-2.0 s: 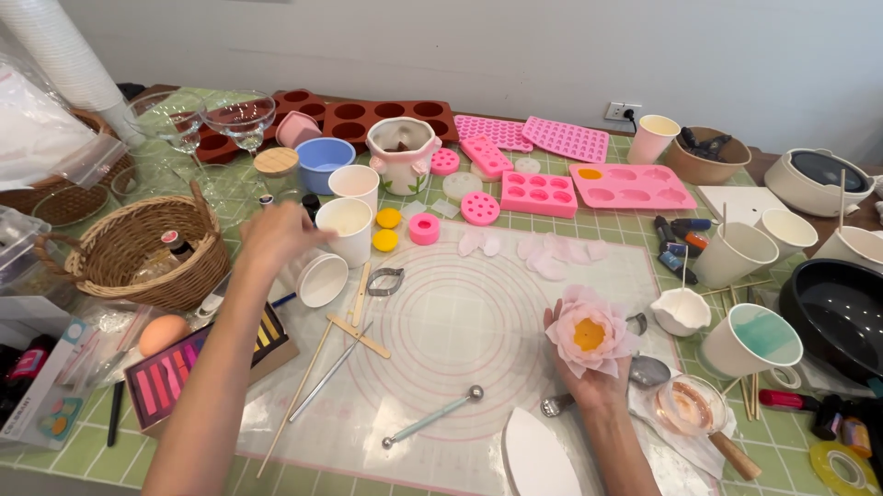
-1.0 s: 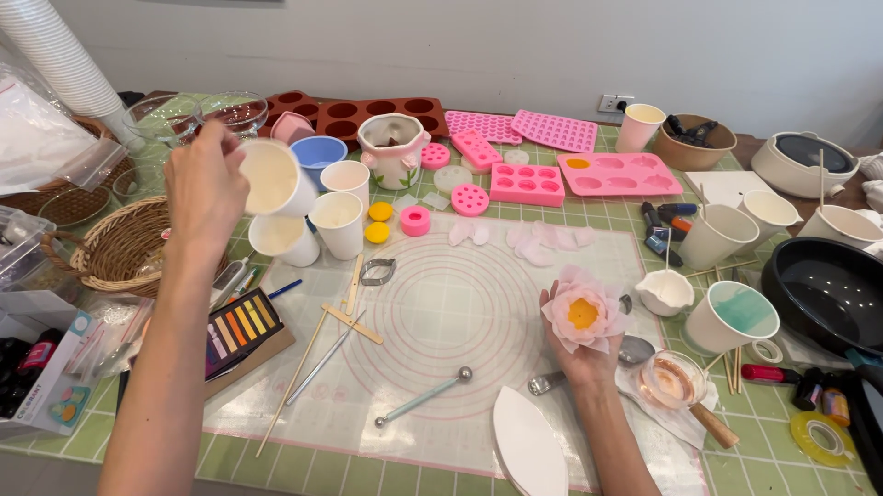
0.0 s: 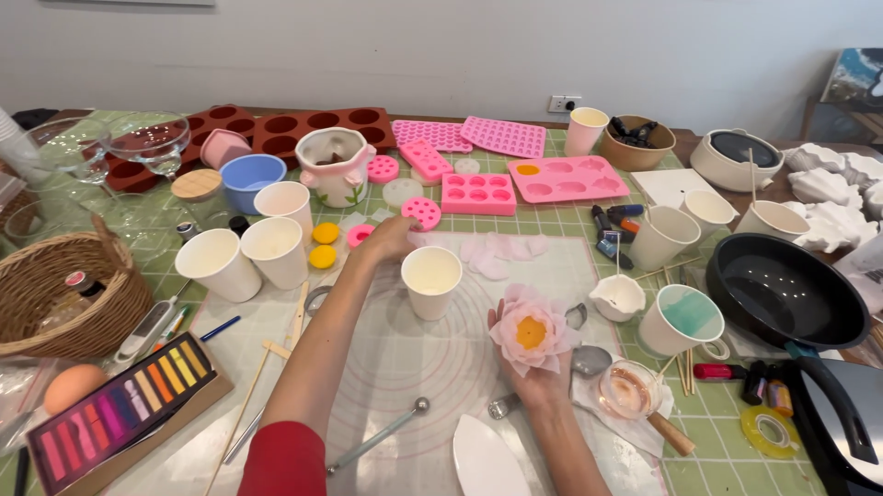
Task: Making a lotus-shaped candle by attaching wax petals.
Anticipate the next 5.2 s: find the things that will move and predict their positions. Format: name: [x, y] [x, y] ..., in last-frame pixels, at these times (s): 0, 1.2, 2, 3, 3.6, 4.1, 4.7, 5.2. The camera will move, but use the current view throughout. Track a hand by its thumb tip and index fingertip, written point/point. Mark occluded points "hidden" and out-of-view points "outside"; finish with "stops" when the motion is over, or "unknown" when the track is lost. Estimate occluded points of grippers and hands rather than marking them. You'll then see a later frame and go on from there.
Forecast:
pink wax lotus flower: [531, 331] [526, 332] [526, 330] [529, 327] [527, 325] [516, 335] [516, 318] [517, 317]
white paper cup: [432, 281] [432, 281] [432, 281] [431, 284] [238, 294] [241, 309] stops
left hand: [418, 253]/[420, 229] [434, 281]/[442, 269] [439, 261]/[451, 242] [406, 258]/[415, 248] [206, 272]/[215, 261] [214, 280]/[205, 261] [504, 276]/[505, 272] [509, 259]/[505, 272]
right hand: [557, 310]/[531, 295] [554, 309]/[528, 297] [551, 308]/[528, 295] [554, 306]/[525, 293] [550, 304]/[525, 293] [543, 310]/[515, 302] [558, 312]/[516, 290] [559, 310]/[521, 289]

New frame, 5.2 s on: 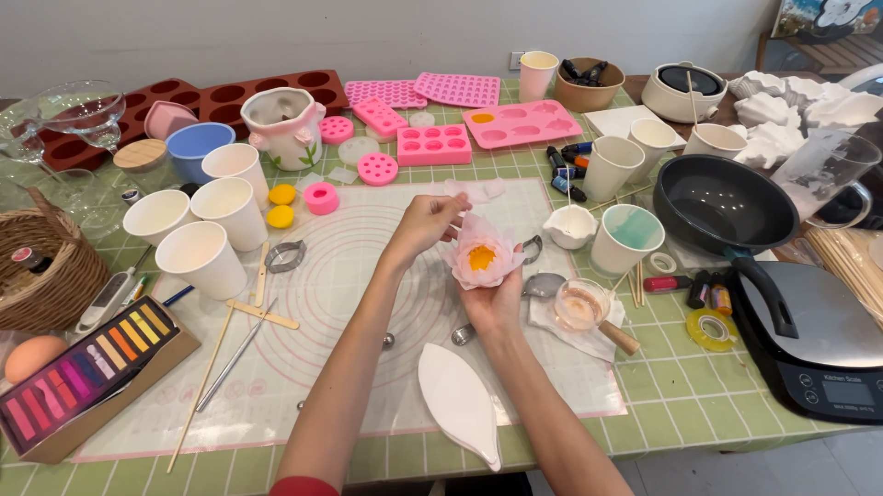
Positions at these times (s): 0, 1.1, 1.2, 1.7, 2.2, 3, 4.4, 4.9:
pink wax lotus flower: [483, 256] [457, 258] [462, 257] [466, 258] [468, 259] [471, 260] [484, 261] [486, 260]
pale pink wax petal: [469, 222] [579, 275] [580, 284] [583, 303] [589, 296] [591, 298] [466, 225] [469, 225]
left hand: [469, 200]/[469, 215] [578, 261]/[578, 257] [577, 275]/[577, 270] [579, 294]/[577, 291] [587, 285]/[582, 283] [581, 289]/[582, 288] [457, 213]/[456, 209] [460, 216]/[461, 212]
right hand: [521, 245]/[485, 229] [491, 253]/[461, 239] [495, 253]/[465, 237] [496, 246]/[472, 239] [493, 253]/[471, 242] [491, 251]/[473, 242] [510, 248]/[487, 235] [511, 248]/[488, 234]

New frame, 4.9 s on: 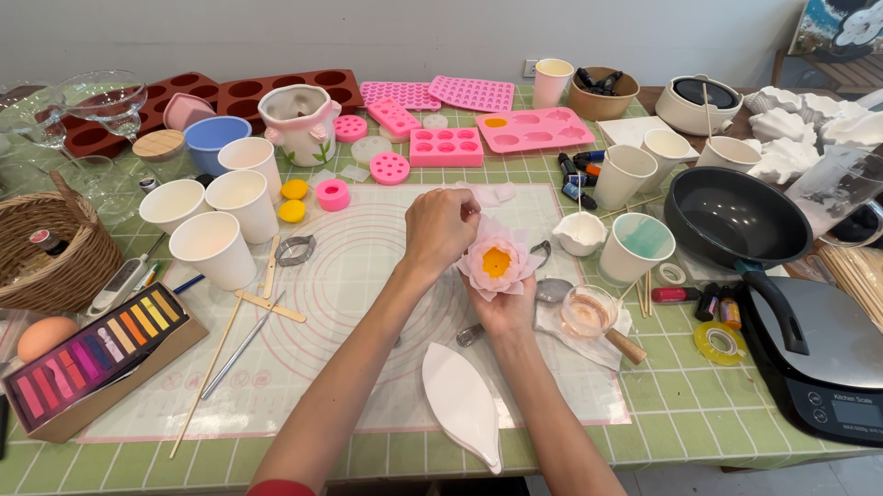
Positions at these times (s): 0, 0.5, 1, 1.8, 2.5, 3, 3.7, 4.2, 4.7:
left hand: [474, 216]/[474, 212] [481, 220]/[477, 222] [479, 221]/[478, 223] [483, 222]/[478, 219] [489, 215]/[483, 220] [487, 223]/[480, 218] [489, 214]/[485, 229] [489, 214]/[486, 228] [475, 247]/[477, 233]
right hand: [522, 251]/[500, 236] [522, 250]/[500, 233] [523, 250]/[499, 232] [526, 253]/[507, 237] [530, 253]/[506, 240] [536, 256]/[515, 241] [532, 254]/[512, 239] [537, 255]/[514, 239] [543, 254]/[517, 237]

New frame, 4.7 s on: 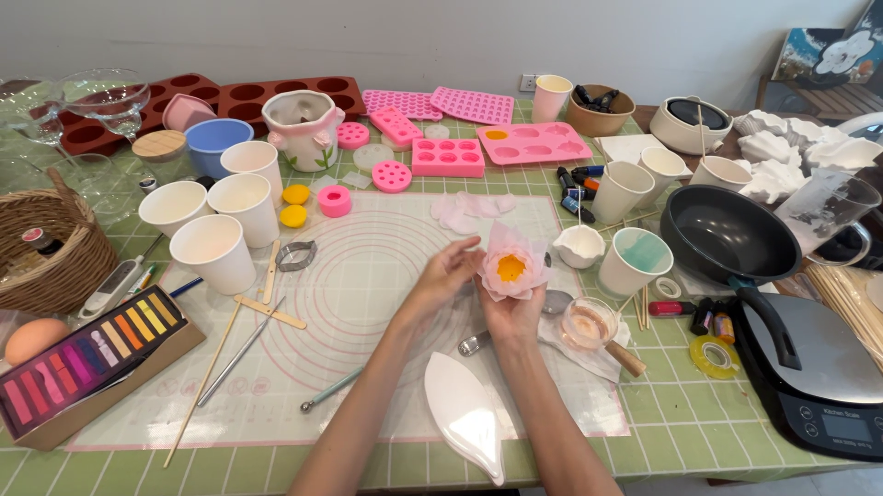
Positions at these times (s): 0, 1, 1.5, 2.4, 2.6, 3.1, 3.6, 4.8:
pink wax lotus flower: [512, 266] [501, 254] [503, 257] [503, 258] [504, 259] [513, 265] [494, 272] [492, 275]
left hand: [477, 254]/[478, 241] [497, 297]/[481, 236] [496, 297]/[483, 241] [499, 298]/[485, 244] [500, 300]/[485, 248] [473, 308]/[456, 223] [471, 241]/[473, 235] [462, 224]/[471, 233]
right hand: [542, 263]/[517, 246] [531, 256]/[498, 235] [528, 259]/[500, 239] [526, 258]/[500, 242] [526, 257]/[501, 243] [532, 259]/[509, 243] [517, 261]/[497, 248] [515, 260]/[488, 251]

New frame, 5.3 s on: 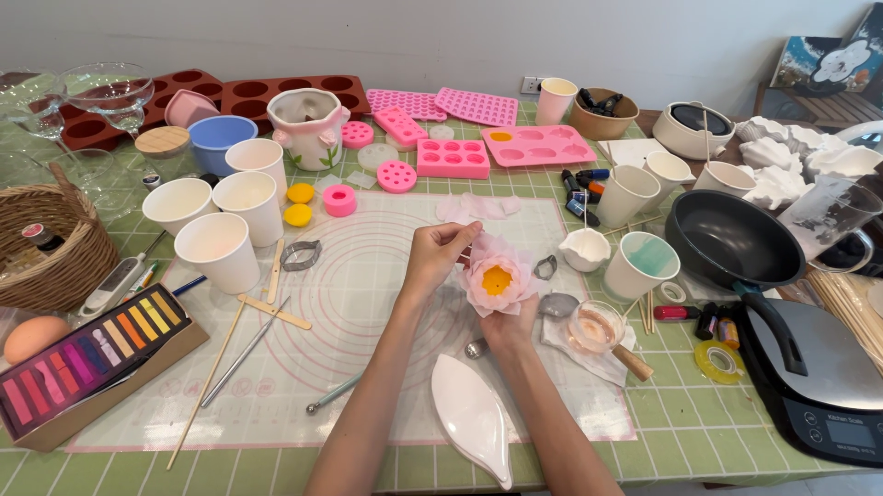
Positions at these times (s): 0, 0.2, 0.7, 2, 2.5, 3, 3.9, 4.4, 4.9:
pink wax lotus flower: [497, 278] [498, 280] [500, 280] [497, 279] [505, 276] [532, 260] [466, 226] [429, 219] [444, 225]
left hand: [477, 226]/[481, 238] [477, 227]/[481, 239] [481, 227]/[483, 243] [479, 228]/[482, 243] [457, 218]/[471, 226] [500, 307]/[502, 256] [445, 242]/[473, 234] [388, 226]/[455, 220] [398, 229]/[456, 216]
right hand: [518, 268]/[494, 252] [521, 267]/[495, 250] [522, 268]/[498, 253] [512, 269]/[494, 255] [523, 269]/[505, 254] [553, 268]/[534, 246] [552, 255]/[526, 231] [526, 257]/[530, 239] [522, 257]/[523, 234]

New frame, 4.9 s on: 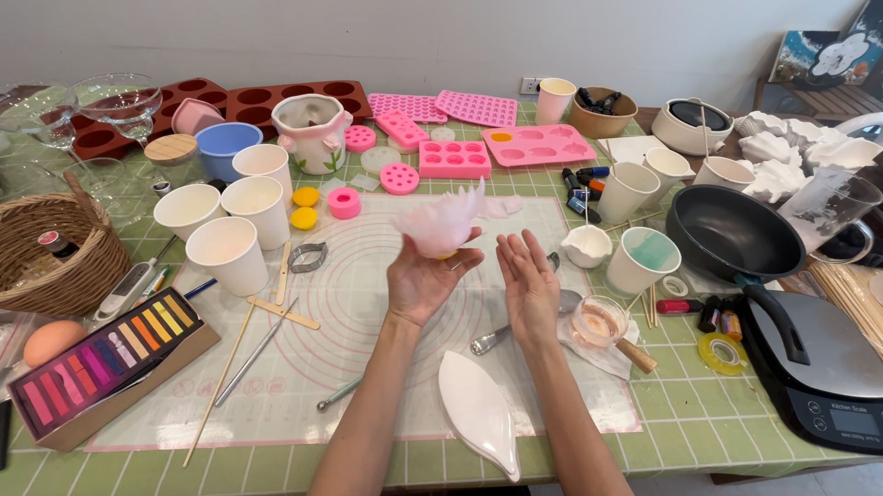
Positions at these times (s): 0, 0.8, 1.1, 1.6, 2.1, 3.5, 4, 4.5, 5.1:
pink wax lotus flower: [441, 225] [523, 254] [522, 261] [517, 259] [525, 264] [526, 274] [529, 272] [519, 273] [507, 267]
pale pink wax petal: hidden hidden hidden hidden hidden [472, 208] [483, 248] [472, 231] [624, 297]
left hand: [397, 229]/[454, 216] [522, 292]/[505, 241] [522, 299]/[507, 239] [512, 295]/[496, 237] [511, 295]/[497, 248] [474, 227]/[467, 219] [481, 244]/[483, 242] [465, 220]/[465, 221] [613, 291]/[620, 286]
right hand: [520, 255]/[521, 232] [536, 259]/[522, 242] [534, 255]/[517, 235] [539, 257]/[524, 238] [545, 260]/[522, 242] [548, 265]/[529, 250] [549, 259]/[523, 244] [541, 261]/[516, 249] [530, 261]/[508, 247]

